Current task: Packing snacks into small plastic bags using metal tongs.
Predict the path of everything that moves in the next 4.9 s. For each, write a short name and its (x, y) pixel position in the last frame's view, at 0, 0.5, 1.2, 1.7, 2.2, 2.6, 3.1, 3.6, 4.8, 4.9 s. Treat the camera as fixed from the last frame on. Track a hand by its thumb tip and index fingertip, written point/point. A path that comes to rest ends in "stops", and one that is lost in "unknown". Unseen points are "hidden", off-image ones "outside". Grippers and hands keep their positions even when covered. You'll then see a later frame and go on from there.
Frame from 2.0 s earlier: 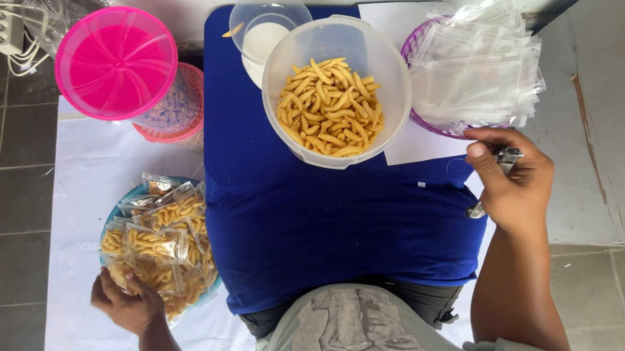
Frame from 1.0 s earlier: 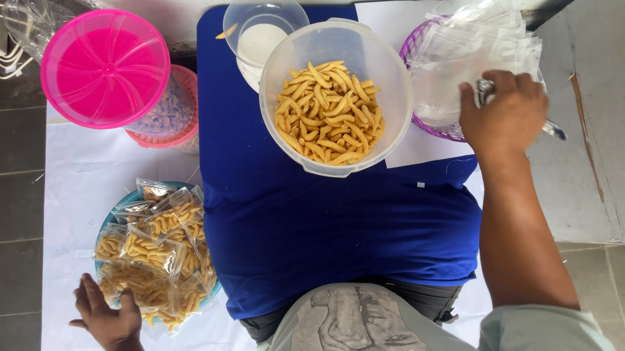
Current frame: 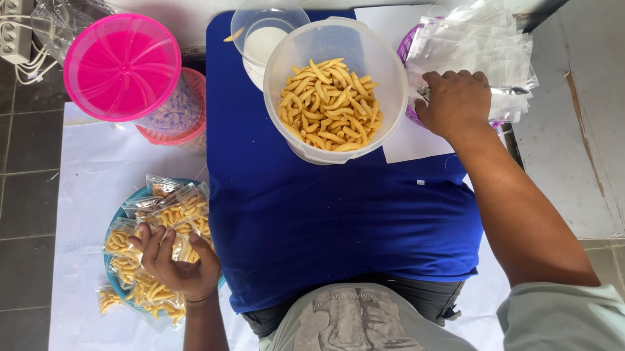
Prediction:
metal tongs: (474, 92) (512, 92) (459, 179) (426, 192) (424, 193) (406, 214) (399, 211) (420, 203) (396, 216) (385, 229)
small clear zip bag: hidden (452, 98) (387, 158) (369, 169) (361, 170) (360, 163) (373, 152) (373, 167) (358, 227) (361, 230)
left hand: (187, 236)/(171, 233) (240, 221)/(230, 217) (332, 179)/(332, 142) (347, 206)/(345, 154) (329, 195)/(338, 174) (346, 196)/(352, 192) (375, 208)/(387, 185) (408, 249)/(404, 219) (365, 227)/(368, 192) (368, 222)/(371, 199)
right hand: (417, 100)/(431, 83) (483, 78)/(479, 63) (466, 130)/(474, 129) (418, 148)/(422, 142) (381, 175)/(410, 145) (352, 223)/(369, 185) (372, 200)/(377, 191) (395, 195)/(376, 171) (355, 217)/(395, 158) (344, 231)/(353, 178)

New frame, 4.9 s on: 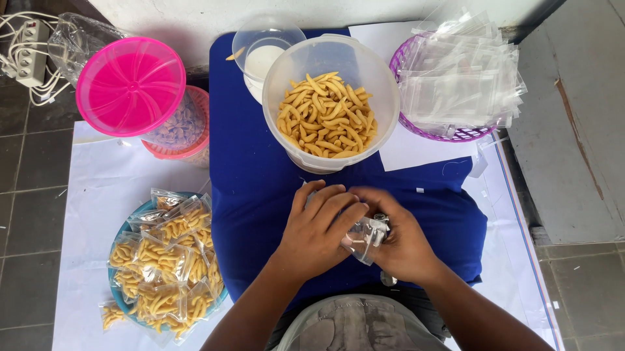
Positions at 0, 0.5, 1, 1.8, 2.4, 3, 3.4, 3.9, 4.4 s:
metal tongs: (383, 234) (383, 222) (387, 224) (385, 228) (390, 228) (436, 115) (338, 99) (354, 105) (365, 75)
small clear zip bag: (359, 236) (360, 225) (362, 224) (360, 226) (355, 232) (324, 206) (297, 220) (287, 215) (290, 211)
left hand: (367, 228)/(368, 205) (377, 244)/(367, 200) (376, 229)/(365, 199) (373, 215)/(359, 196) (366, 222)/(354, 205) (349, 217)/(304, 178) (325, 232)/(277, 196) (315, 227)/(268, 192) (319, 226)/(272, 188)
right hand: (343, 237)/(350, 186) (354, 212)/(350, 210) (356, 213)/(354, 210) (353, 219)/(348, 212) (356, 218)/(354, 209) (446, 108)/(452, 83) (318, 99)/(329, 102) (363, 129)/(333, 97) (358, 90)/(368, 83)

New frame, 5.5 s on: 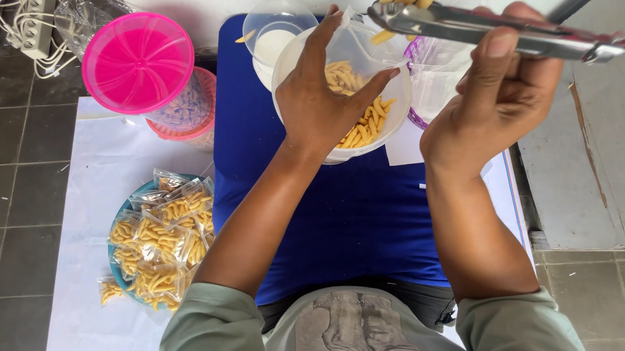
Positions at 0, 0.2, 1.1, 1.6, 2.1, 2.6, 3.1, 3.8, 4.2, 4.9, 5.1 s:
metal tongs: (493, 31) (471, 46) (417, 34) (433, 43) (465, 50) (448, 52) hidden hidden (426, 52) (430, 40) (461, 33)
small clear zip bag: (359, 54) (358, 53) (359, 55) (343, 52) (351, 63) (349, 67) (345, 64) (326, 60) (313, 49) (329, 58) (332, 59)
left hand: (393, 71)/(334, 18) (389, 73)/(328, 22) (393, 70)/(337, 31) (377, 74)/(325, 21) (371, 89)/(344, 25) (372, 89)/(335, 28) (366, 86)/(324, 28) (350, 69)/(305, 17) (334, 57)/(290, 11) (352, 74)/(307, 18) (353, 78)/(313, 21)
right hand: (501, 41)/(514, 16) (476, 55)/(496, 34) (412, 37)/(433, 25) (431, 47)/(452, 35) (446, 45)/(464, 40) (428, 51)/(452, 33) outside (418, 327)/(359, 326) (404, 60)/(431, 75) (427, 37)/(432, 47) (464, 31)/(469, 28)

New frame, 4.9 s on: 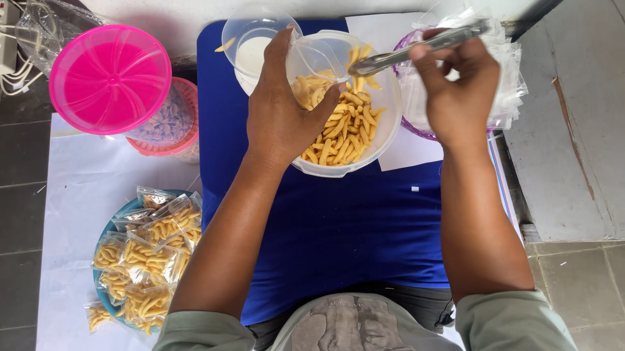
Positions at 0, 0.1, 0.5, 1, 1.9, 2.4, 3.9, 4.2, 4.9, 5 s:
metal tongs: (418, 49) (450, 42) (426, 50) (416, 60) (388, 46) (366, 51) (468, 40) (405, 58) (370, 121) (369, 109)
small clear zip bag: (314, 70) (317, 71) (329, 84) (329, 83) (328, 93) (329, 82) (327, 87) (308, 77) stops
left hand: (339, 86)/(289, 30) (340, 89)/(295, 32) (346, 103)/(313, 48) (342, 99)/(314, 45) (342, 112)/(318, 56) (351, 104)/(314, 51) (340, 105)/(315, 64) (331, 90)/(289, 50) stops
right hand: (415, 46)/(420, 55) (453, 40)/(458, 36) (428, 48)/(437, 35) (418, 60)/(428, 48) (379, 43)/(393, 42) (351, 49)/(376, 64) outside/(458, 42) (387, 36)/(388, 32) (356, 137)/(357, 90) (357, 118)/(361, 76)

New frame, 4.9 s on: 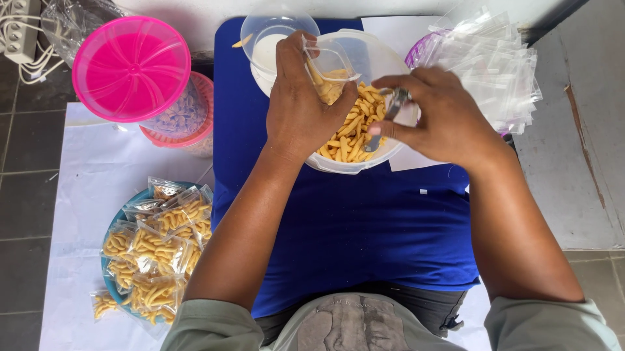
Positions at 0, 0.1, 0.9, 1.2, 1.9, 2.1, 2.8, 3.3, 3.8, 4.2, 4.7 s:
metal tongs: (388, 117) (387, 105) (404, 69) (465, 36) (422, 54) (420, 65) (413, 75) (409, 78) (424, 76) (390, 74) (476, 60)
small clear zip bag: (329, 72) (330, 69) (331, 71) (333, 72) (344, 77) (343, 76) (347, 83) (348, 89) (353, 90) (352, 91) (346, 81)
left hand: (351, 82)/(313, 47) (350, 83)/(313, 42) (351, 85)/(313, 43) (353, 87)/(317, 44) (365, 92)/(325, 47) (364, 92)/(323, 48) (366, 100)/(332, 54) (368, 101)/(334, 54) (368, 110)/(343, 60) (369, 110)/(341, 63) (359, 98)/(334, 57)
right hand: (373, 132)/(375, 87) (374, 114)/(380, 73) (387, 64)/(402, 60) (501, 12)/(486, 40) (448, 60)/(455, 45) (446, 68)/(449, 61) (417, 74)/(436, 63) (417, 73)/(421, 73) (424, 66)/(433, 65) (367, 70)/(378, 77) (486, 52)/(492, 42)

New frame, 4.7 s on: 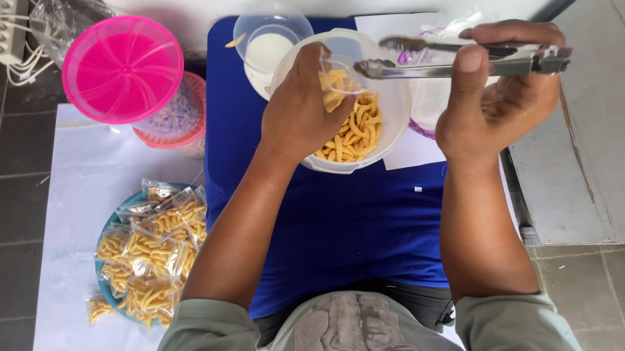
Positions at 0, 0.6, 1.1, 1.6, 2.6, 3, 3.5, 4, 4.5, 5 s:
metal tongs: (464, 59) (408, 79) (478, 51) (455, 65) (449, 61) (387, 75) (401, 77) (411, 72) (401, 71) (401, 78)
small clear zip bag: (339, 80) (333, 76) (348, 89) (344, 91) (342, 84) (346, 93) (346, 88) (346, 95) (348, 96) (351, 98)
left hand: (352, 97)/(326, 56) (348, 88)/(317, 44) (358, 107)/(339, 60) (358, 106)/(338, 64) (357, 100)/(330, 56) (358, 109)/(337, 64) (358, 107)/(335, 62) (361, 114)/(335, 65) (356, 106)/(348, 63) (339, 79)/(340, 71)
right hand: (473, 51)/(479, 40) (392, 70)/(402, 73) (495, 27)/(492, 36) (442, 60)/(460, 39) (476, 44)/(466, 49) (371, 69)/(377, 70) (393, 66)/(401, 63) (411, 55)/(413, 52) (401, 60)/(405, 49) (391, 72)/(395, 60)

